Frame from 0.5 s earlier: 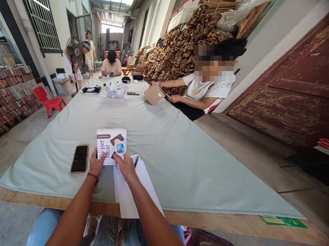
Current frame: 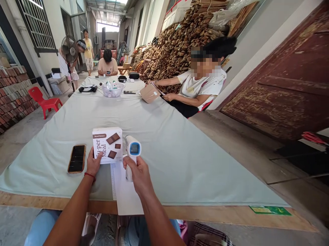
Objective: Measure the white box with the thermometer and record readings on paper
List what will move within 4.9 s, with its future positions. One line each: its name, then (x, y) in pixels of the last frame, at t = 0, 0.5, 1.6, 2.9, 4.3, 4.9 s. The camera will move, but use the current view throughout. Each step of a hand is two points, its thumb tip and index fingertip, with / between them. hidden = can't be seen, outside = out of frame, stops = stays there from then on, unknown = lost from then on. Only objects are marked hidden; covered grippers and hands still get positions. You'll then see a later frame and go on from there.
white Super Meal box: (107, 145) (106, 143) hidden (109, 133) stops
white and blue infrared thermometer: (132, 154) (167, 155) (173, 171) stops
black pen: (133, 162) (133, 162) (133, 162) (148, 172) (139, 163) (138, 166)
right hand: (125, 155)/(126, 164) (153, 160)/(148, 163) (145, 162)/(141, 160) (140, 159)/(138, 158) (130, 166)/(129, 166) (129, 168)/(130, 170)

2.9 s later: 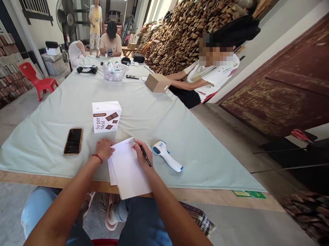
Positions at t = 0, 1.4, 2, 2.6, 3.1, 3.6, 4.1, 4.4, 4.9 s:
black pen: (145, 155) (138, 147) (137, 152) stops
left hand: (115, 149)/(114, 147) (118, 154)/(119, 148) stops
right hand: (136, 144)/(134, 143) (125, 151)/(124, 150) (125, 152)/(125, 154) stops

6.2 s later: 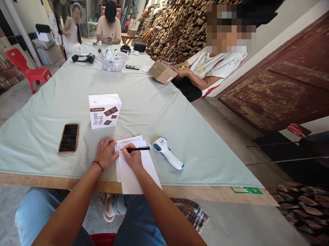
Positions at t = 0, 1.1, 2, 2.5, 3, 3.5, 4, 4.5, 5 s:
white Super Meal box: (104, 111) (104, 111) (103, 114) (103, 117) (108, 127) stops
white and blue infrared thermometer: (167, 153) (167, 153) (159, 145) (143, 148) (119, 149) stops
black pen: (136, 148) (143, 154) (137, 153) stops
right hand: (124, 149)/(124, 151) (141, 146)/(133, 138) (157, 150)/(157, 146) (134, 150)/(133, 154) (113, 151)/(114, 156) (108, 149)/(108, 155) (108, 149)/(108, 155) (107, 149)/(108, 156) (109, 151)/(110, 156)

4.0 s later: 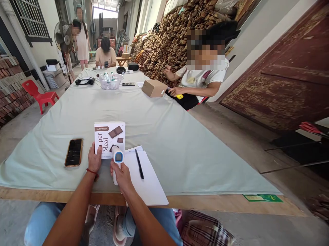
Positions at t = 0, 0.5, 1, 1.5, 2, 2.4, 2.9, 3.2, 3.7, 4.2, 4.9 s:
white Super Meal box: (109, 139) (110, 140) (110, 140) (110, 139) (107, 125) (108, 124) (109, 127) stops
white and blue infrared thermometer: (118, 160) (118, 160) (118, 160) (144, 156) (170, 158) (167, 162) (156, 153) (160, 154) (165, 160) stops
black pen: (139, 164) (139, 164) (139, 164) (139, 164) (139, 164) (139, 164) (139, 164) (139, 164) (140, 164) (148, 168) (140, 162)
left hand: (100, 146)/(99, 143) (100, 146)/(99, 143) (100, 146)/(99, 142) (104, 147)/(98, 141) (103, 136)/(95, 130) (103, 135)/(97, 129) (119, 161)/(118, 153) (118, 164)/(119, 154) stops
right hand: (111, 161)/(112, 167) (110, 161)/(112, 168) (112, 163)/(113, 168) (136, 159)/(135, 165) (159, 162)/(155, 170) (158, 166)/(154, 173) (154, 159)/(157, 152) (161, 159)/(165, 156) (137, 159)/(138, 154) (138, 157)/(137, 153) (126, 161)/(127, 162)

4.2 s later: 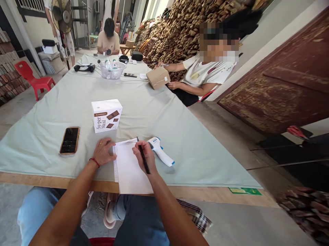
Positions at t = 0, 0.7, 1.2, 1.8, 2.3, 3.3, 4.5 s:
black pen: (143, 158) (135, 153) (132, 153) stops
right hand: (134, 147)/(134, 143) (122, 151)/(122, 152) (121, 153)/(121, 154) stops

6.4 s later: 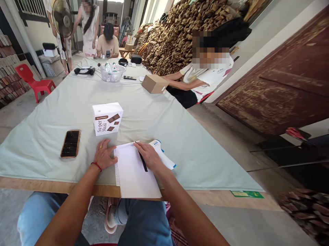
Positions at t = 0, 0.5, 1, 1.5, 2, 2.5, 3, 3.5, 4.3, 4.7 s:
white Super Meal box: (107, 119) (107, 119) (110, 124) (113, 130) stops
white and blue infrared thermometer: (163, 154) (155, 148) (155, 147) (158, 145) (127, 135) (121, 131) (121, 131) (121, 131) (120, 133) (140, 142)
black pen: (142, 160) (148, 165) stops
left hand: (115, 158)/(116, 148) (99, 137)/(90, 130) unknown
right hand: (141, 151)/(132, 144) (154, 152)/(163, 145) (154, 152)/(161, 148) (155, 148)/(158, 146) (120, 139)/(121, 142) (114, 133)/(116, 141) (114, 134)/(117, 142) (114, 134)/(117, 142) (115, 137)/(118, 143) (134, 147)/(134, 152)

